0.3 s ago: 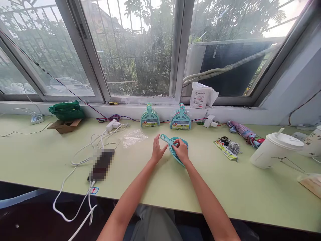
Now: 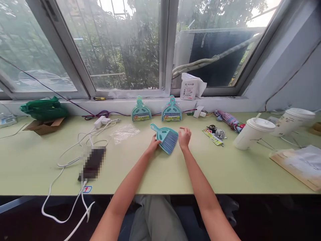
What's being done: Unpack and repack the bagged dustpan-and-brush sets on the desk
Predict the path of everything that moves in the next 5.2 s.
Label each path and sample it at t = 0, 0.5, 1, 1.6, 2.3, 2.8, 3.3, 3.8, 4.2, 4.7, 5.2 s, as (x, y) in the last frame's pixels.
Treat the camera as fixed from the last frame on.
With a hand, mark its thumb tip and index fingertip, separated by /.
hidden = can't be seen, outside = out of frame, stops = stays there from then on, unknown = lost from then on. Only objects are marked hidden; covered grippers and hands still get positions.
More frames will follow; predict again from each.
teal dustpan: (165, 137) (151, 130) (145, 128) (152, 133) (156, 132) (159, 134) (157, 133) (157, 132) (163, 132) (165, 131) (163, 135)
teal hand brush with blue bristles: (167, 139) (152, 131) (147, 129) (153, 133) (155, 132) (158, 134) (157, 133) (157, 132) (163, 132) (165, 131) (163, 135)
colorful paper label: (213, 137) (213, 137) (177, 136) (166, 130) (154, 137) (159, 138) (160, 138) (158, 137) (164, 134) stops
clear plastic bag: (124, 133) (124, 133) (124, 133) (124, 133) (124, 133) (124, 133) (124, 133) (124, 133) (125, 135) (145, 138) (137, 136)
left hand: (162, 141)/(160, 134) (146, 132)/(147, 130) (144, 132)/(144, 129) (150, 133)/(150, 131) (155, 139)/(152, 132) (158, 142)/(157, 133) (157, 140)/(156, 132) (156, 138)/(155, 132) (142, 136)/(142, 134) (148, 141)/(146, 136) (148, 140)/(149, 139)
right hand: (181, 132)/(181, 129) (196, 132)/(200, 129) (177, 133)/(179, 132) (169, 131)/(168, 130) (157, 139)/(156, 134) (160, 139)/(159, 130) (161, 137)/(163, 129) (162, 137)/(164, 134) (167, 136)/(169, 133) stops

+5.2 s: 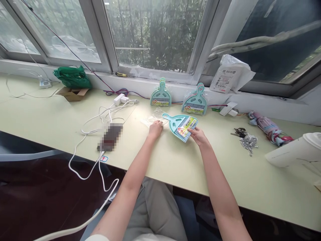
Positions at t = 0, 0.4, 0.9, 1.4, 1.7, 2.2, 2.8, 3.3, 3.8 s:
teal dustpan: (181, 125) (181, 128) (179, 124) (181, 120) (181, 120) (185, 119) (171, 120) (176, 124) (184, 122)
teal hand brush with blue bristles: (181, 125) (181, 128) (179, 124) (181, 119) (181, 119) (185, 119) (172, 119) (176, 123) (184, 122)
colorful paper label: (187, 127) (187, 129) (182, 127) (184, 124) (184, 125) (188, 124) (173, 124) (177, 129) (183, 127)
clear plastic bag: (154, 121) (153, 120) (166, 117) (172, 114) (174, 115) (182, 120) (171, 120) (175, 124) (183, 122)
left hand: (163, 127)/(164, 126) (158, 122)/(161, 124) (172, 122)/(170, 117) (174, 121)/(175, 119) (181, 128)/(177, 120) (182, 129)/(180, 123) (167, 126)/(169, 123) (172, 130)/(173, 127) (177, 133)/(174, 117)

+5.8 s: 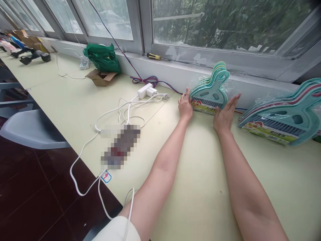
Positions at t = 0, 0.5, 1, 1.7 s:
teal dustpan: (285, 120) (285, 120) (285, 120) (260, 130)
teal hand brush with blue bristles: (285, 122) (285, 122) (285, 122) (260, 131)
colorful paper label: (270, 133) (270, 133) (270, 133) (257, 144)
clear plastic bag: (285, 120) (285, 120) (285, 120) (259, 131)
left hand: (190, 98)/(188, 88) (187, 94)/(184, 86) (186, 99)/(181, 92) (213, 132)/(208, 122)
right hand: (216, 107)/(235, 95) (214, 108)/(230, 94) (289, 135)/outside (300, 154)/(302, 150)

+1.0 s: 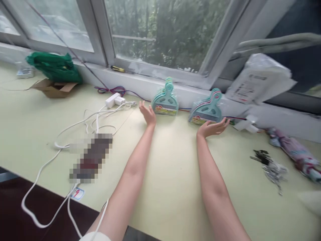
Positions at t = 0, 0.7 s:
teal dustpan: (207, 112) (199, 122)
teal hand brush with blue bristles: (207, 112) (199, 123)
colorful paper label: (202, 121) (199, 132)
clear plastic bag: (207, 112) (199, 123)
left hand: (150, 106)/(145, 101) (171, 129)/(168, 122)
right hand: (211, 123)/(224, 118) (217, 133)/(218, 131)

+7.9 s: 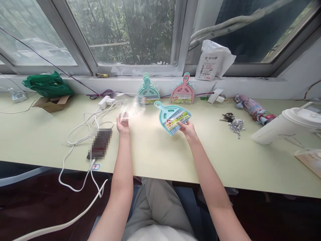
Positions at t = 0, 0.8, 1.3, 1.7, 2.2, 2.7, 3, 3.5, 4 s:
teal dustpan: (173, 117) (160, 121) (167, 128) (166, 128) (155, 126) (164, 133) (177, 133) (177, 134) (176, 130)
teal hand brush with blue bristles: (173, 117) (161, 122) (166, 129) (179, 130) (193, 131) (178, 132) (178, 134) (177, 135) (177, 132)
colorful paper label: (177, 121) (178, 121) (215, 123) stops
clear plastic bag: (130, 108) (102, 119) stops
left hand: (118, 117)/(122, 113) (151, 119)/(154, 119) (161, 121)/(164, 124) (158, 120)/(162, 120) (144, 119)/(145, 120) (158, 126)/(157, 128) (164, 129)/(164, 127) (161, 128)/(166, 128) (161, 124)/(163, 118)
right hand: (177, 122)/(180, 119) (180, 121)/(178, 124) (172, 123)/(171, 122) unknown

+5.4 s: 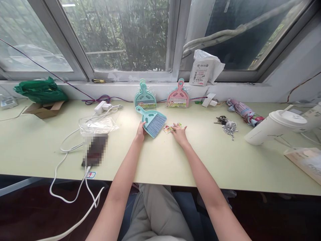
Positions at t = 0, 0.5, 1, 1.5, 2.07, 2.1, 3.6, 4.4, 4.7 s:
teal dustpan: (152, 122) (156, 124) (159, 124) (162, 125) (167, 124) (167, 124) (164, 129) (167, 122) (165, 123)
teal hand brush with blue bristles: (153, 123) (157, 124) (159, 124) (162, 125) (167, 124) (167, 123) (164, 129) (167, 122) (165, 123)
colorful paper label: (173, 128) (167, 122) (163, 127) (165, 129) (169, 128) (170, 128) (167, 131) (169, 126) (167, 126)
clear plastic bag: (99, 125) (99, 125) (99, 125) (99, 125) (99, 125) (103, 126) (138, 123) (157, 117) (158, 116)
left hand: (146, 121)/(146, 120) (153, 122)/(154, 122) (158, 128)/(156, 123) (159, 131)/(158, 124) (130, 127)/(126, 122) (131, 127)/(128, 121) (145, 124)/(146, 126) (159, 124)/(161, 123) (156, 123)/(159, 122)
right hand: (172, 130)/(169, 128) (165, 127)/(164, 121) (162, 131)/(162, 126) (169, 127)/(171, 124) (172, 127)/(175, 124) (172, 127)/(176, 124) (169, 129)/(171, 127) (171, 126)/(174, 125) (169, 126)/(172, 126)

